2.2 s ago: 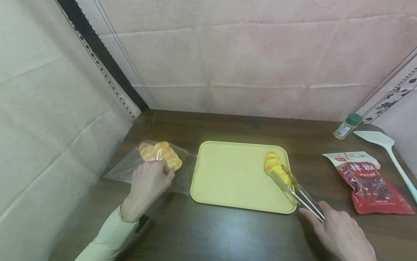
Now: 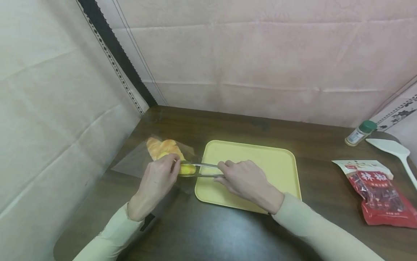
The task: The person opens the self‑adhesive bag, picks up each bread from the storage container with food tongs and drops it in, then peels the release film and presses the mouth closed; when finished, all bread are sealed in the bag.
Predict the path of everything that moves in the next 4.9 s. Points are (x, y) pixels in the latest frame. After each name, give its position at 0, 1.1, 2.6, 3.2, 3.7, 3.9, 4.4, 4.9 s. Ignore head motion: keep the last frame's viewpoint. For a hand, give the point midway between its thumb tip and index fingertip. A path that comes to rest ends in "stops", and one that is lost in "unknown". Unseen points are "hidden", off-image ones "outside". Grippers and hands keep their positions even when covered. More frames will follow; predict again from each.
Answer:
metal food tongs: (205, 170) (185, 167) (266, 191) (313, 185) (323, 183) (322, 184) (320, 193) (320, 193)
yellow croissant-shaped bread: (184, 168) (146, 165) stops
right hand: (220, 177) (187, 173) (268, 200) (315, 189) (326, 187) (324, 189) (321, 195) (272, 187)

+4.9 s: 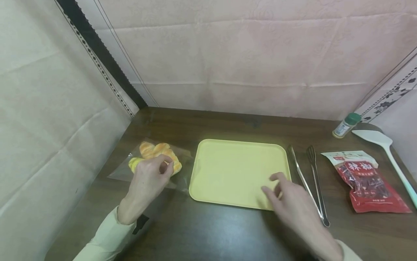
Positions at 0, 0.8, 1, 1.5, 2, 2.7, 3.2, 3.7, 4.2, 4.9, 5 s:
clear self-adhesive bag with bread: (153, 160) (152, 159) (152, 159) (152, 160) (152, 159) (158, 169) stops
left hand: (168, 164) (168, 164) (168, 163) (169, 164) (168, 165) (174, 139) (189, 144) (191, 160) (190, 157) (186, 164) (186, 164)
right hand: (264, 183) (164, 191) (165, 190) (168, 188) (166, 189) (163, 195) (163, 197) stops

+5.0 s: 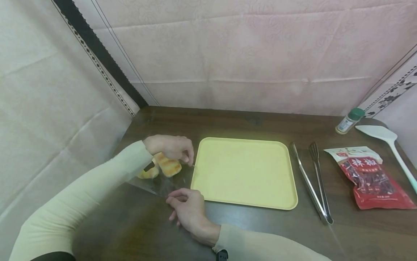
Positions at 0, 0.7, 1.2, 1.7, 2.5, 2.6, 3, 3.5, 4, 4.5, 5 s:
yellow croissant-shaped bread: (150, 173) (150, 173) (146, 175) (151, 179) (171, 169) (172, 171) (170, 172) (173, 170) (174, 171) (176, 169) (180, 168)
clear self-adhesive bag with bread: (162, 170) (161, 170) (158, 170) (157, 167) (160, 155) (160, 154) (159, 154) (163, 152) (164, 153) (165, 151) (167, 150)
left hand: (188, 164) (185, 164) (179, 152) (156, 135) (129, 128) (130, 129) (118, 125) (125, 123) (128, 124) stops
right hand: (165, 199) (165, 199) (165, 203) (178, 187) (187, 147) (187, 142) (190, 139) (195, 140) (197, 138) (198, 131) (204, 130)

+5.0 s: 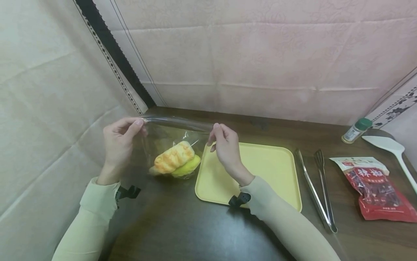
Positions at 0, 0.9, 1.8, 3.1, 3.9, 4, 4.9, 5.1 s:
clear self-adhesive bag with bread: (175, 149) (174, 149) (173, 156) stops
left hand: (142, 121) (150, 122) (153, 126) (159, 124) stops
right hand: (211, 132) (176, 121) (157, 120) (162, 123) (165, 122) (162, 124) (170, 124) (172, 126)

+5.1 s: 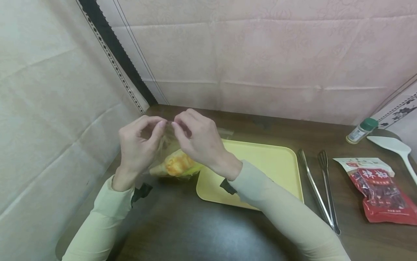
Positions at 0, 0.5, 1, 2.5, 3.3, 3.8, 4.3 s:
yellow croissant-shaped bread: (192, 170) (191, 171) (191, 170) (190, 168) (189, 166) (188, 166) (183, 168)
thin clear release film strip: hidden (175, 124) (181, 124) (198, 124) (213, 125) (225, 128) (232, 130)
left hand: (163, 122) (162, 122) (161, 121) (153, 116) (149, 114) (146, 113) (144, 112)
right hand: (174, 125) (180, 126) (188, 127) (213, 129) (232, 130) (247, 133) (261, 135)

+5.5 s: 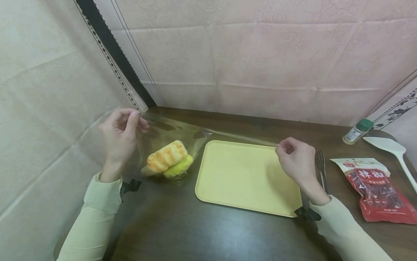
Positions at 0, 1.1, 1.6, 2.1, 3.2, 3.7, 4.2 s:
clear self-adhesive bag with bread: (170, 147) (169, 147) (171, 148) (172, 149) (174, 151) (174, 152) (176, 153)
thin clear release film strip: (244, 138) hidden (256, 162) stops
left hand: (138, 114) (138, 114) (142, 117) (142, 121) (141, 126) (138, 131) (148, 132)
right hand: (278, 148) (226, 143) (201, 139) (201, 139) (206, 140) stops

